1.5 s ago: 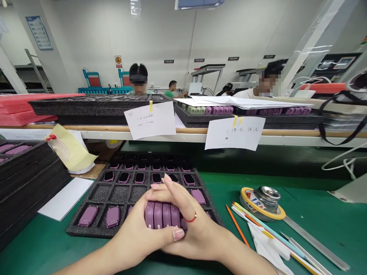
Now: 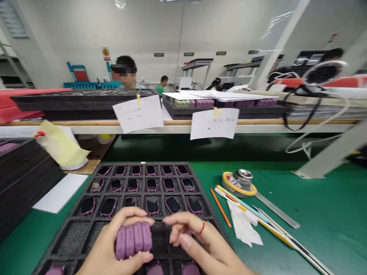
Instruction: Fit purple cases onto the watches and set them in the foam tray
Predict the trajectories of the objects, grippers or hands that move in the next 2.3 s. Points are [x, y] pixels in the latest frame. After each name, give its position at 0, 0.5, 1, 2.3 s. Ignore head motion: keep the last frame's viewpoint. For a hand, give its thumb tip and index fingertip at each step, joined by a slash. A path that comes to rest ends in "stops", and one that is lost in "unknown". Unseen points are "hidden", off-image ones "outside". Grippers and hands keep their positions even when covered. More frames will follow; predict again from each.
stack of purple watches: [134, 239] [136, 243] [151, 229] [129, 221]
orange stick: [221, 207] [221, 207] [221, 207] [214, 197]
left hand: [152, 254]/[142, 217] [151, 249]/[147, 220] [151, 242]/[148, 202] [142, 209]/[139, 208]
right hand: [177, 241]/[162, 226] [147, 226]/[133, 205] [134, 259]/[146, 179] [229, 206]/[224, 209]

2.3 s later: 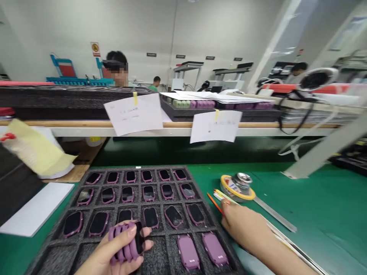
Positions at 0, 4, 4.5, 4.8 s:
stack of purple watches: [126, 241] hidden [135, 214] [133, 199]
orange stick: [215, 203] [134, 180] [158, 186] [175, 189]
right hand: [231, 213]/[226, 216] [143, 182]/[145, 187] unknown

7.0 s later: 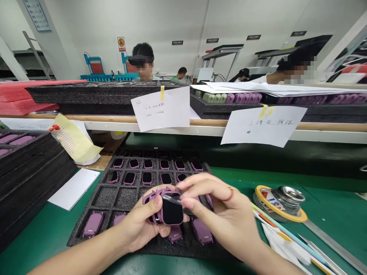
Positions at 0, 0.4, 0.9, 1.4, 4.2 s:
stack of purple watches: [165, 209] [163, 213] [163, 215] [159, 212] [161, 209]
purple watch: [172, 210] [169, 216] [172, 218] [170, 216] [179, 188]
clear protective film: [174, 199] [165, 178] [189, 199] [170, 214] hidden
left hand: [163, 196]/[174, 192] [156, 197]/[178, 204] [156, 199]/[174, 193] [158, 203]/[172, 197] [165, 191]/[171, 195]
right hand: [184, 199]/[187, 205] [164, 236]/[166, 194] [207, 217]/[203, 211] [177, 246]/[161, 239] unknown

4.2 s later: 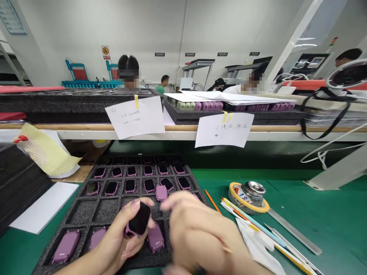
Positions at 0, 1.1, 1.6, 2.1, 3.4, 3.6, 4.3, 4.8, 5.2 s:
stack of purple watches: [138, 218] [136, 226] [135, 228] [133, 229] [123, 202] [119, 203] [105, 202] [130, 214] [132, 220]
purple watch: [139, 218] [131, 227] [128, 230] [127, 229] [160, 187] [160, 188] [140, 205] hidden hidden
left hand: [141, 199]/[150, 202] [137, 197]/[151, 209] [133, 197]/[147, 210] [131, 199]/[146, 210] [129, 187]/[128, 189] [126, 186]/[124, 188] [114, 182]/[113, 183] [131, 191]/[138, 200] [134, 192]/[143, 209]

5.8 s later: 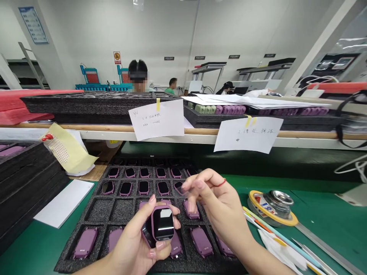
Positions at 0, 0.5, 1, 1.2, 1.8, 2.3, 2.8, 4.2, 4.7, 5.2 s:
stack of purple watches: [159, 225] [158, 225] [155, 223] [159, 227] [166, 265] [157, 258] [150, 222] [151, 228] [152, 237] [153, 236]
purple watch: [163, 223] [162, 224] [161, 223] [166, 226] [157, 180] [124, 211] stops
clear protective film: [181, 188] [174, 194] [160, 224] hidden hidden hidden hidden hidden hidden hidden
clear protective film: hidden hidden hidden hidden hidden hidden hidden [152, 229] [177, 181] [172, 209]
left hand: [164, 197]/[177, 211] [162, 195]/[175, 215] [158, 194]/[167, 218] [160, 197]/[168, 219] [197, 273]/[190, 249] [162, 218]/[173, 262] [150, 195]/[163, 216] [144, 200]/[155, 227] [148, 202]/[168, 225] [147, 202]/[168, 226]
right hand: [192, 177]/[194, 190] [181, 208]/[176, 206] [157, 252]/[150, 209] [154, 247]/[155, 204] [154, 185]/[151, 180] [137, 193]/[132, 189] [154, 231]/[159, 235] [151, 237]/[157, 240] [193, 199]/[198, 191] [183, 216]/[179, 215]

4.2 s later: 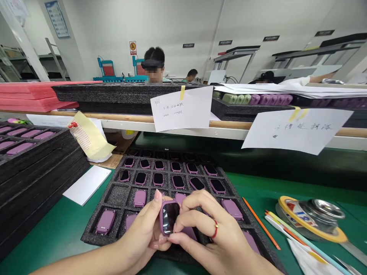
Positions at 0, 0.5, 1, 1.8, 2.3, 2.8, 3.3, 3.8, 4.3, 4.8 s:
stack of purple watches: [170, 218] [172, 226] [173, 226] [173, 225] [174, 219] [171, 214] [118, 177] [117, 194] hidden hidden
clear protective film: [171, 218] [204, 174] [197, 202] hidden hidden hidden hidden hidden hidden hidden
left hand: [164, 189]/[173, 217] [168, 192]/[189, 217] [168, 192]/[188, 219] [171, 196]/[176, 220] [166, 189]/[177, 210] [167, 193]/[171, 207] [120, 171]/[120, 170] [117, 186]/[118, 185] [132, 187]/[135, 185] [162, 173]/[162, 171]
right hand: [171, 226]/[177, 230] [224, 195]/[231, 186] [208, 210]/[207, 209] [166, 241]/[168, 199] [177, 229]/[173, 197] [171, 230]/[169, 199] [157, 236]/[152, 210] [159, 235]/[152, 211] [177, 185]/[174, 176] [174, 181]/[173, 175]

